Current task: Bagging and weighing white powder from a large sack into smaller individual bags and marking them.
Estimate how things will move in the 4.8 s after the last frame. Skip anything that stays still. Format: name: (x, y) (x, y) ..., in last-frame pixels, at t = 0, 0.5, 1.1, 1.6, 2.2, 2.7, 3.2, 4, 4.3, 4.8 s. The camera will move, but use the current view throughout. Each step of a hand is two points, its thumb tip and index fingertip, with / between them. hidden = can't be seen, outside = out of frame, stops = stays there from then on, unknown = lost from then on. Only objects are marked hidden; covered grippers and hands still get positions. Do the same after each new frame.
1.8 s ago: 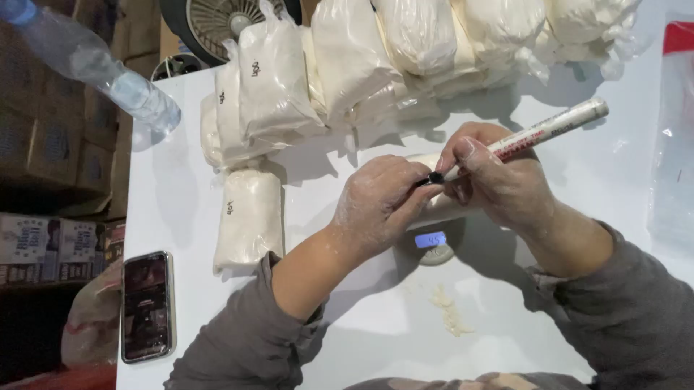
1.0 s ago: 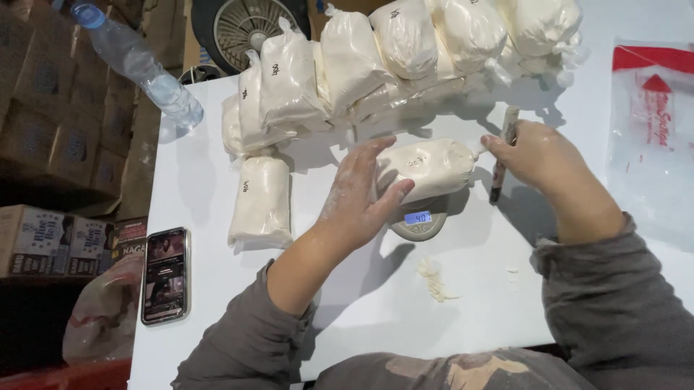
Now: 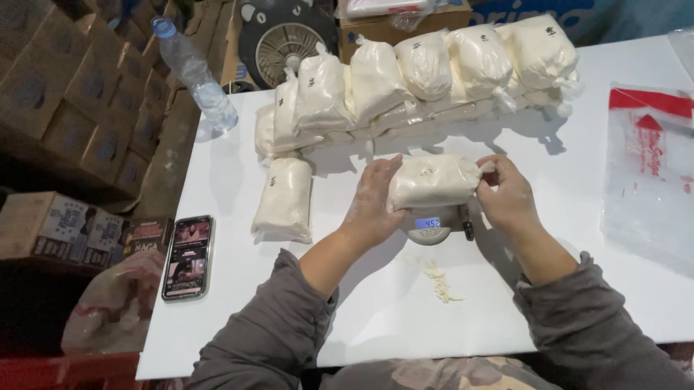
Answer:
tied bag of white powder: (434, 181) (347, 183) (332, 194) stops
clear plastic bag: hidden hidden hidden hidden outside outside (689, 164) outside outside outside
left hand: (404, 211)/(399, 158) (337, 226)/(292, 172) (345, 245)/(319, 198) (517, 253)/(531, 190) (597, 258)/(616, 213) (589, 251)/(599, 213) (588, 251)/(590, 225) (575, 253)/(588, 217) (580, 254)/(593, 219) (639, 189)/(610, 127)
right hand: (482, 182)/(476, 167) (379, 153)/(370, 126) (361, 192)/(353, 163) (499, 212)/(501, 182) (621, 216)/(620, 200) (632, 218)/(629, 216) (633, 222)/(632, 218) outside outside outside

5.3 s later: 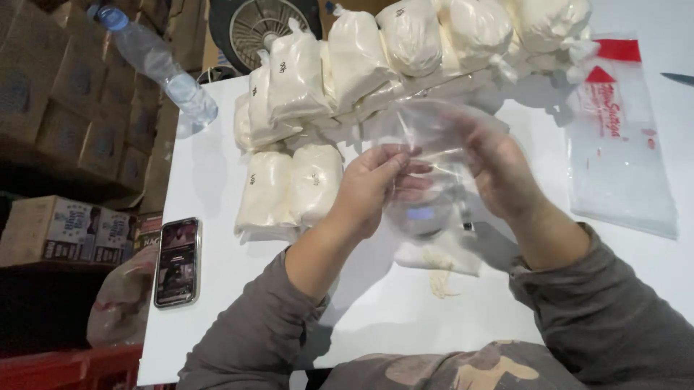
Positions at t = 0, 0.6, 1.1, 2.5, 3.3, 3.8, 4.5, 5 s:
clear plastic bag: (428, 157) (443, 156) (391, 179) (413, 143) (405, 136) (404, 139) (411, 139) (420, 156)
left hand: (405, 157)/(416, 151) (427, 174)/(424, 183) (410, 164)/(406, 180) (438, 199)/(429, 139) (422, 178)/(412, 181) (420, 184)/(418, 176) (420, 183)/(421, 181) (430, 182)/(436, 188)
right hand: (462, 118)/(431, 102) (458, 140)/(455, 139) (436, 167)/(439, 187) (447, 164)/(453, 172) (429, 192)/(443, 157) (436, 180)/(443, 191) (425, 190)/(444, 195) (415, 201)/(440, 199)

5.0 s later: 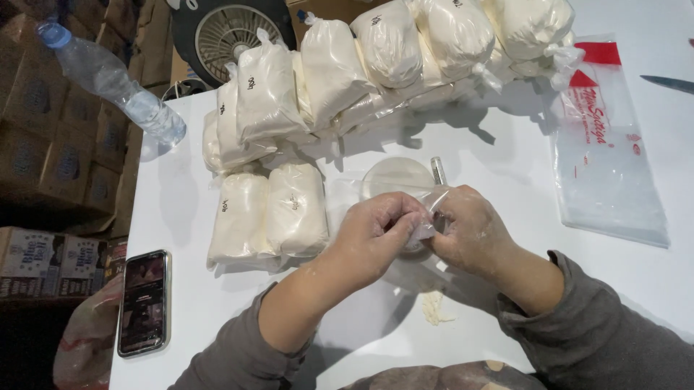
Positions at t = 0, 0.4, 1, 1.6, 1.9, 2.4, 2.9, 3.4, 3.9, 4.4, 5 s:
clear plastic bag: (407, 206) (387, 197) (421, 224) (398, 189) (371, 205) (421, 183) (414, 215) (402, 189) (404, 189) (417, 203) (432, 180)
left hand: (417, 212)/(424, 218) (421, 215)/(424, 215) (426, 225)/(426, 213) (426, 221)/(430, 208) (445, 244)/(452, 236) (416, 224)/(395, 212) (378, 209)/(387, 149) (416, 234)/(422, 183) (394, 218)/(417, 176) (388, 203)/(396, 177) (425, 236)/(423, 189)
right hand: (402, 228)/(428, 223) (422, 221)/(422, 178) (424, 214)/(429, 215) (423, 219)/(414, 197) (419, 244)/(400, 190) (471, 194)/(437, 190) (408, 215)/(400, 196) (423, 222)/(414, 214) (441, 199)/(420, 167) (440, 209)/(433, 186) (426, 210)/(428, 194)

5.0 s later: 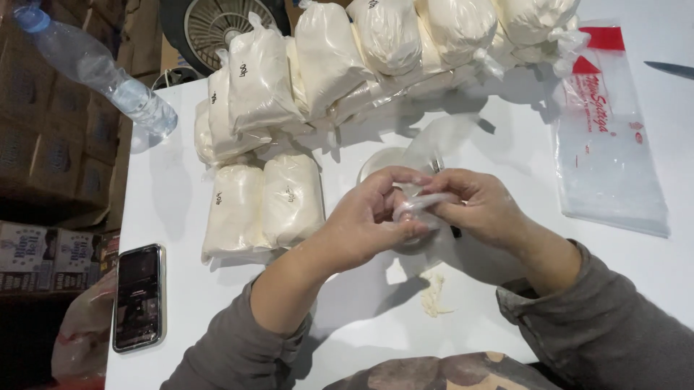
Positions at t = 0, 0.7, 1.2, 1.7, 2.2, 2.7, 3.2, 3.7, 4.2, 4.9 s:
clear plastic bag: (432, 173) (439, 175) (440, 171) (433, 169) (418, 184) (457, 211) (420, 175) (426, 188) (428, 205) (401, 192)
left hand: (424, 231)/(422, 182) (430, 238)/(429, 227) (387, 189)/(371, 196) (410, 221)/(427, 168) (389, 186)/(381, 146) (434, 241)/(453, 200) (406, 207)/(413, 185) (449, 243)/(455, 232) (484, 310)/(479, 302) (437, 240)/(435, 238)
right hand: (425, 204)/(427, 187) (440, 192)/(443, 173) (437, 196)/(443, 172) (435, 199)/(442, 181) (422, 215)/(428, 187) (440, 184)/(451, 168) (408, 241)/(407, 221) (400, 223)/(407, 197) (376, 281)/(383, 209) (396, 246)/(398, 237)

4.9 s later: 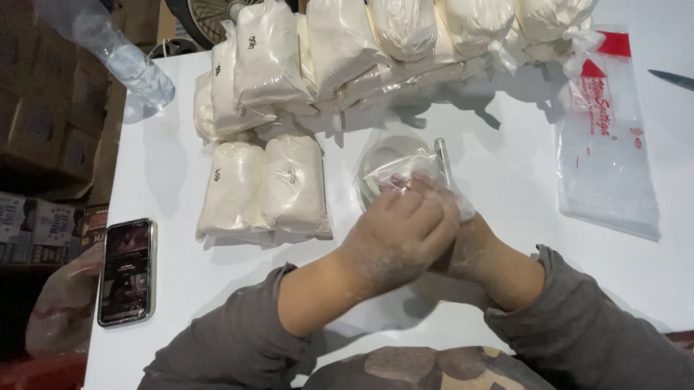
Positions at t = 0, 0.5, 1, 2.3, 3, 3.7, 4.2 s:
clear plastic bag: (412, 173) (411, 165) (400, 167) (378, 167) (380, 165) (381, 165) (385, 172)
left hand: (449, 221)/(445, 220) (410, 181)/(416, 170) (391, 210)/(391, 201) (365, 207)/(370, 196) (374, 212)/(378, 198) (382, 214)/(386, 201) (368, 209)/(375, 199)
right hand: (400, 229)/(404, 219) (442, 180)/(446, 168) (442, 186)/(445, 172) (453, 302)/(458, 236) (396, 323)/(411, 252) (388, 349)/(374, 274) (441, 257)/(428, 232)

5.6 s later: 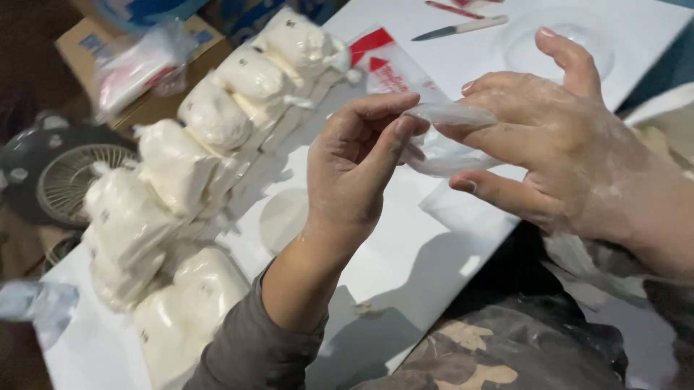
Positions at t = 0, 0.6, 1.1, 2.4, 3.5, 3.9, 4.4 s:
clear plastic bag: (450, 139) outside (687, 166) (642, 175) (642, 194) (639, 181) (641, 179)
small translucent scoop: hidden hidden hidden (670, 225) outside outside (630, 233)
left hand: (405, 121)/(411, 103) outside (682, 135)/(683, 135) (642, 146)/(650, 142) (644, 175)/(634, 183) (636, 162)/(627, 168) (642, 161)/(627, 169)
right hand: (461, 181)/(438, 125) outside (605, 245)/(615, 246) (679, 193)/(673, 201) outside outside (622, 215)/(625, 221)

